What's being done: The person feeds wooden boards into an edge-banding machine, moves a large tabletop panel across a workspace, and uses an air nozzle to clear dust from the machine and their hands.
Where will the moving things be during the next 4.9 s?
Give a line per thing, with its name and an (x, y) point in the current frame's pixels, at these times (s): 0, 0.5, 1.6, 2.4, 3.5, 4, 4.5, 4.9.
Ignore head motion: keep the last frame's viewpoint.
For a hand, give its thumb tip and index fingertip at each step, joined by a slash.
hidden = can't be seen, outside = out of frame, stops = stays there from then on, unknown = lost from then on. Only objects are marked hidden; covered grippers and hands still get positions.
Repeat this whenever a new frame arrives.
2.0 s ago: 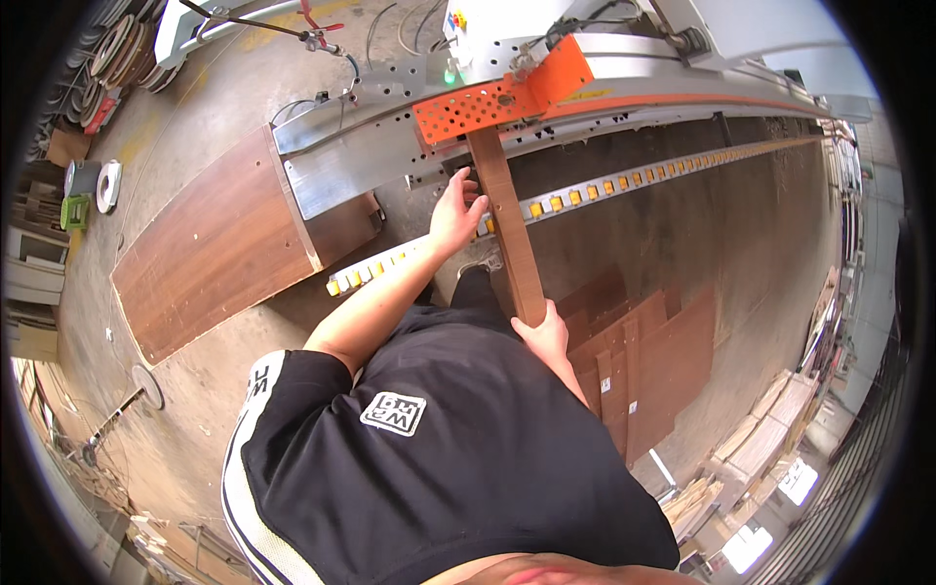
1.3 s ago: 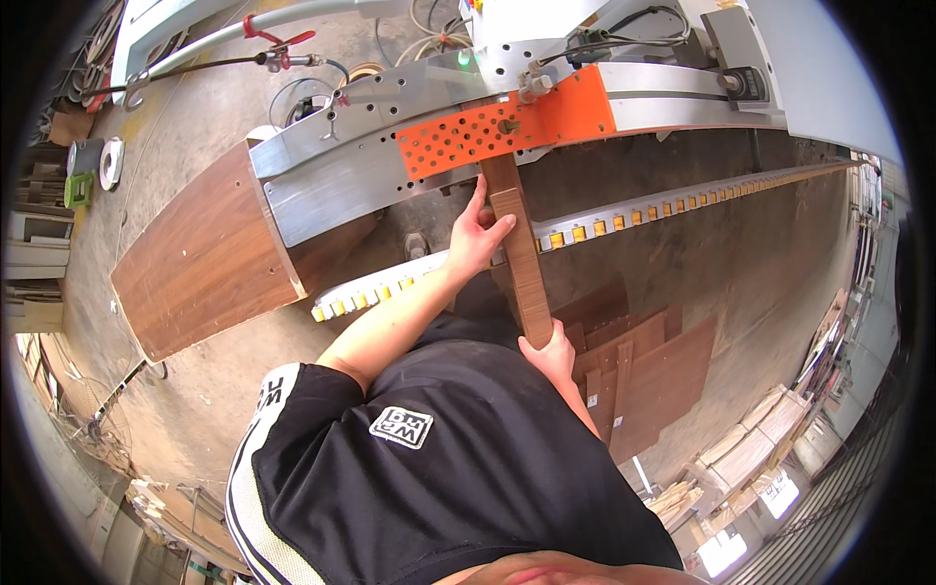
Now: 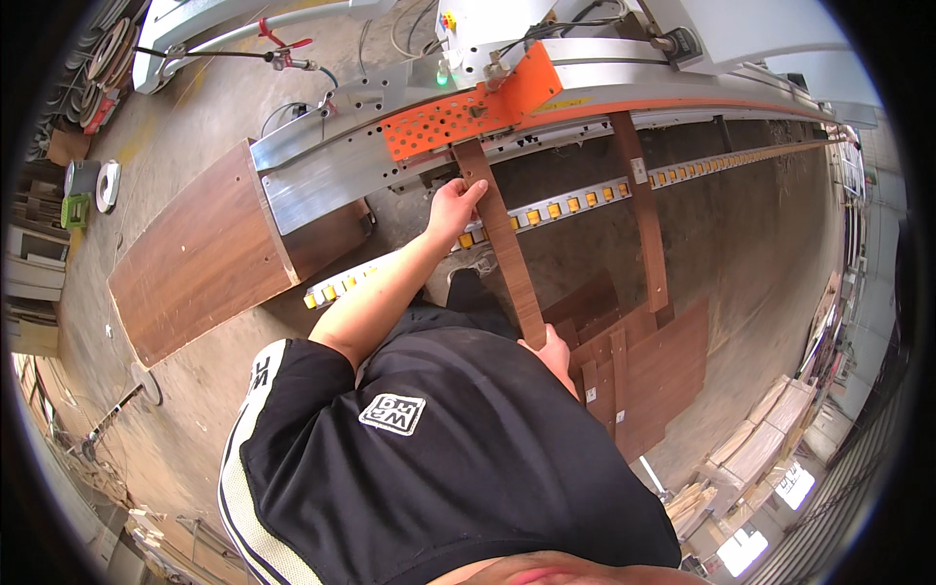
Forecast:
narrow brown wooden strip: (500, 238) (491, 225) (545, 206) (741, 202) stops
long brown wooden strip: hidden hidden hidden (563, 460) (578, 499) (668, 459) (507, 269) (491, 245)
left hand: (484, 186)/(482, 192) (475, 198)/(448, 167) (536, 173)/(512, 143) (510, 212)/(515, 183) (503, 214)/(510, 181) (504, 221)/(511, 191) (491, 216)/(480, 192) (472, 191)/(440, 158)
right hand: (520, 340)/(541, 329) (497, 304)/(525, 288) (555, 278)/(576, 265) (507, 398)/(506, 401) (554, 462)/(546, 462) (618, 449)/(621, 458) (519, 384)/(535, 377) (508, 337)/(527, 330)

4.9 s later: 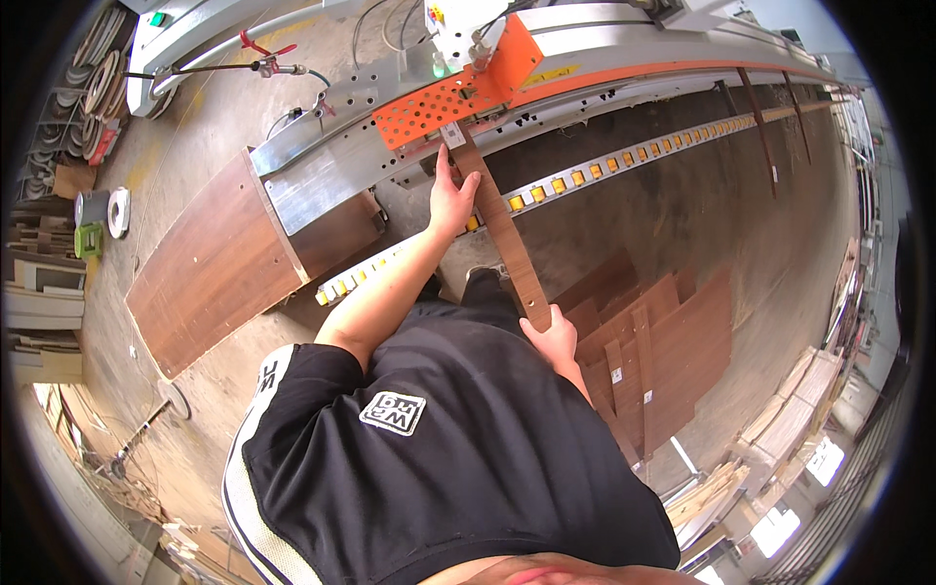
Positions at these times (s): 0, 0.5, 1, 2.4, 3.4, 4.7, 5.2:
long brown wooden strip: (500, 230) (510, 220) (566, 200) (784, 157) stops
long brown wooden strip: hidden hidden hidden (547, 452) (550, 271) (517, 240) (569, 221)
left hand: (475, 176)/(439, 146) (486, 171)/(456, 147) (542, 143)/(514, 120) (511, 199)/(517, 168) (521, 179)/(514, 164) (484, 167)/(456, 147) (540, 138)/(512, 116)
right hand: (525, 321)/(545, 313) (531, 318)/(553, 309) (583, 286)/(601, 280) (482, 431)/(457, 430) (552, 412)/(540, 423) (557, 312)/(554, 323) (604, 277)/(601, 291)

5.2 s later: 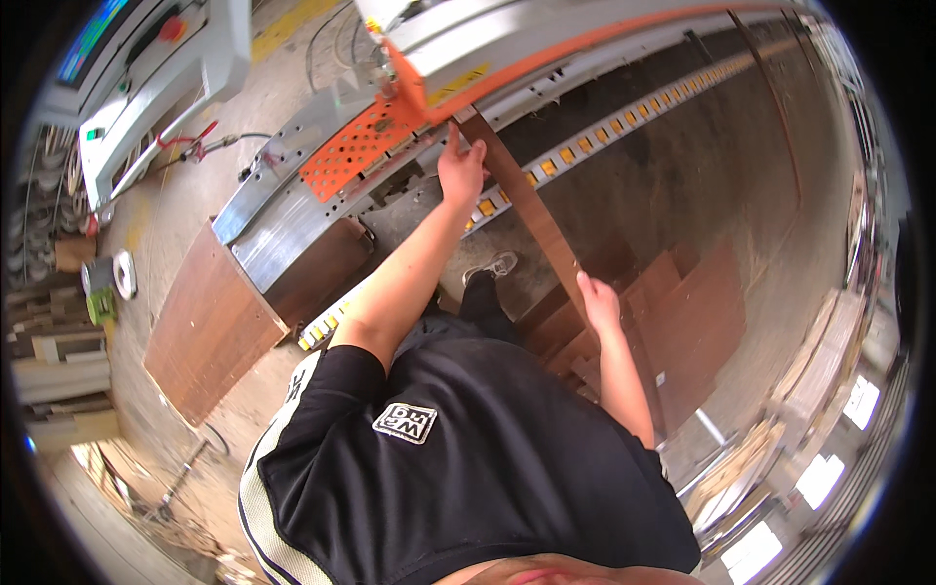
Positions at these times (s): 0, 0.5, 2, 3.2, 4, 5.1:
long brown wooden strip: (538, 219) (763, 115) stops
long brown wooden strip: (616, 403) (616, 403) (574, 444) (464, 266) (495, 243) (787, 286)
left hand: (482, 144)/(452, 126) (483, 213)/(488, 183) (484, 206)/(488, 176) (414, 205)/(381, 183) (442, 180)/(412, 160) (486, 192)/(482, 168)
right hand: (581, 275)/(584, 287) (557, 325)/(559, 325) (531, 453)/(514, 449) (536, 349)/(547, 364) (561, 329)/(565, 340) (590, 331)/(583, 332)

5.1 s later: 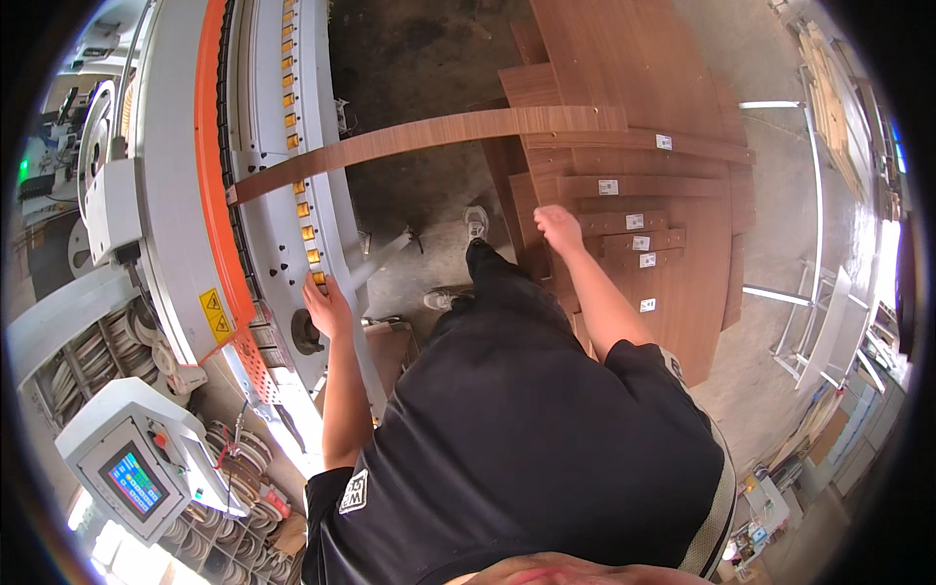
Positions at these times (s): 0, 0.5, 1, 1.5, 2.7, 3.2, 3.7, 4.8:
long brown wooden strip: (639, 140) (639, 140) (659, 226) (658, 256) (379, 315) (377, 302) (355, 249) (374, 23)
left hand: (328, 279)/(311, 272) (333, 282)/(307, 278) (332, 277)/(311, 275) (333, 271)/(310, 267) (321, 331)/(301, 342) (312, 326)/(298, 331) (292, 272)/(278, 281) (339, 287)/(313, 277)
right hand: (536, 212)/(538, 215) (560, 135)/(549, 142) (586, 297)/(584, 295) (655, 278)/(641, 289) (468, 291)/(488, 282) (461, 280)/(483, 274) (434, 231)/(458, 221) (581, 181)/(573, 187)

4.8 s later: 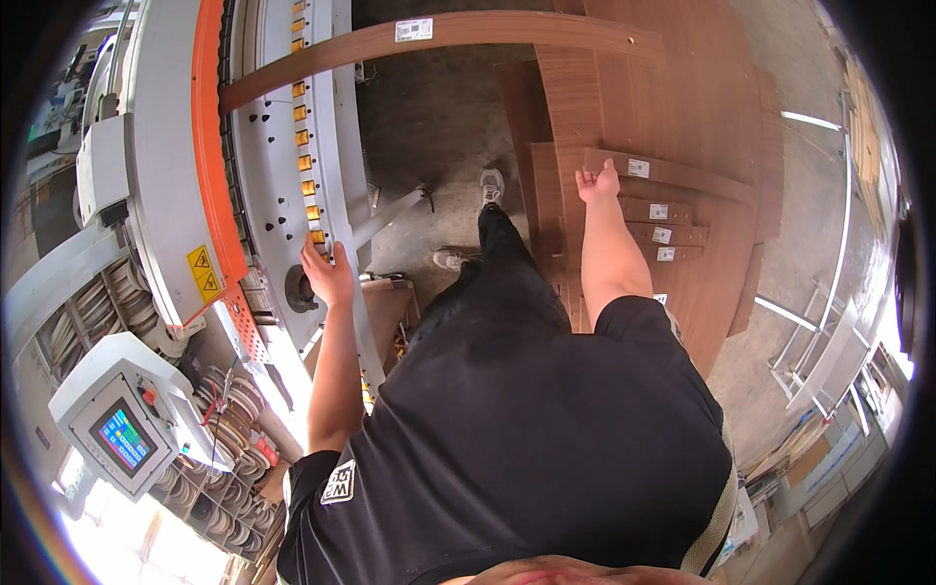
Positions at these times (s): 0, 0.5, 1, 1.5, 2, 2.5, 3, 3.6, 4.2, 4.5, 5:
narrow brown wooden strip: (670, 175) (704, 210) (426, 204) (321, 349) (312, 335) (308, 256) (131, 29) stops
short brown wooden slat: (660, 253) (660, 253) (660, 253) (660, 253) (660, 253) (660, 253) (660, 253) (658, 253) (667, 252) (663, 237) (651, 210)
short brown wooden slat: (660, 234) (660, 234) (660, 234) (660, 234) (660, 234) (660, 234) (660, 234) (660, 234) (660, 234) (664, 231) (651, 205)
left hand: (338, 246)/(310, 234) (339, 239)/(312, 229) (332, 262)/(312, 255) (328, 295)/(304, 302) (309, 289)/(293, 293) (291, 235)/(276, 240) (327, 232)/(311, 226) (315, 233)/(299, 230) (320, 235)/(304, 235) stops
right hand: (606, 158)/(597, 163) (621, 250)/(623, 231) (560, 249)/(578, 250) (468, 281)/(481, 269) (444, 268)/(455, 256) (428, 204)/(442, 192) (523, 229)/(531, 225) (621, 245)/(635, 265) (643, 238)/(643, 254) (635, 221)/(642, 249) (623, 198)/(636, 232)

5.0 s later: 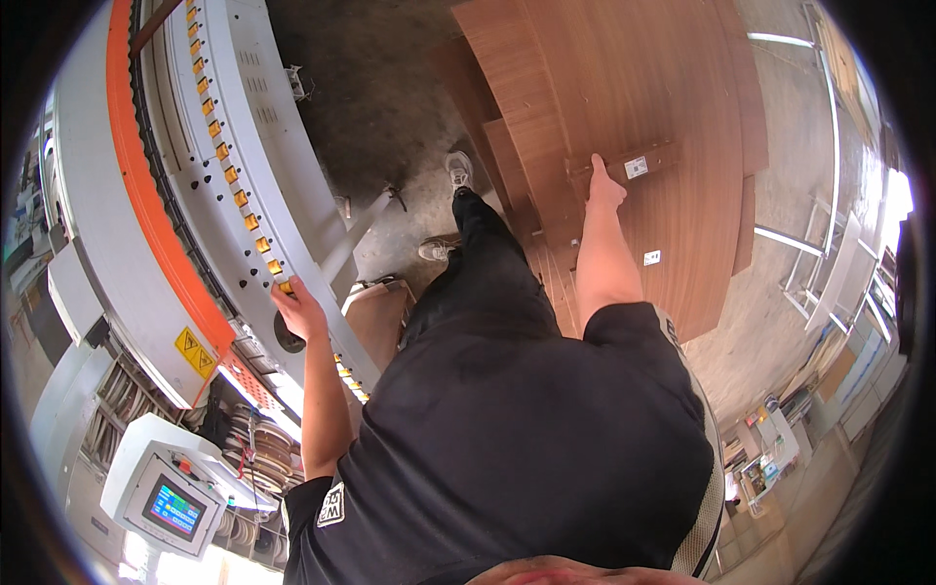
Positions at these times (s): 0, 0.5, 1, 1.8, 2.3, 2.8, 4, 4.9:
short brown wooden slat: (627, 171) (577, 135) (316, 281) (311, 317) (299, 292) (289, 276) (321, 298) (295, 267)
short brown wooden slat: (626, 167) (566, 127) (309, 281) (305, 313) (301, 293) (288, 280) (302, 369) (262, 316)
short brown wooden slat: (620, 161) (554, 127) (302, 295) (313, 381) (298, 368) (263, 305) (171, 225) (171, 225)
left hand: (293, 278)/(277, 282) (302, 275)/(285, 278) (398, 320)/(354, 289) (321, 361)/(315, 358) (300, 349)/(291, 353) (264, 295)/(257, 300) (307, 354)/(297, 358) (265, 304)/(256, 310)
right hand: (596, 162)/(616, 194) (545, 166)/(562, 149) (384, 309)/(371, 265) (370, 326)/(354, 287) (358, 307)/(347, 268) (347, 294)/(334, 254) (372, 301)/(366, 275) (349, 276)/(341, 242)

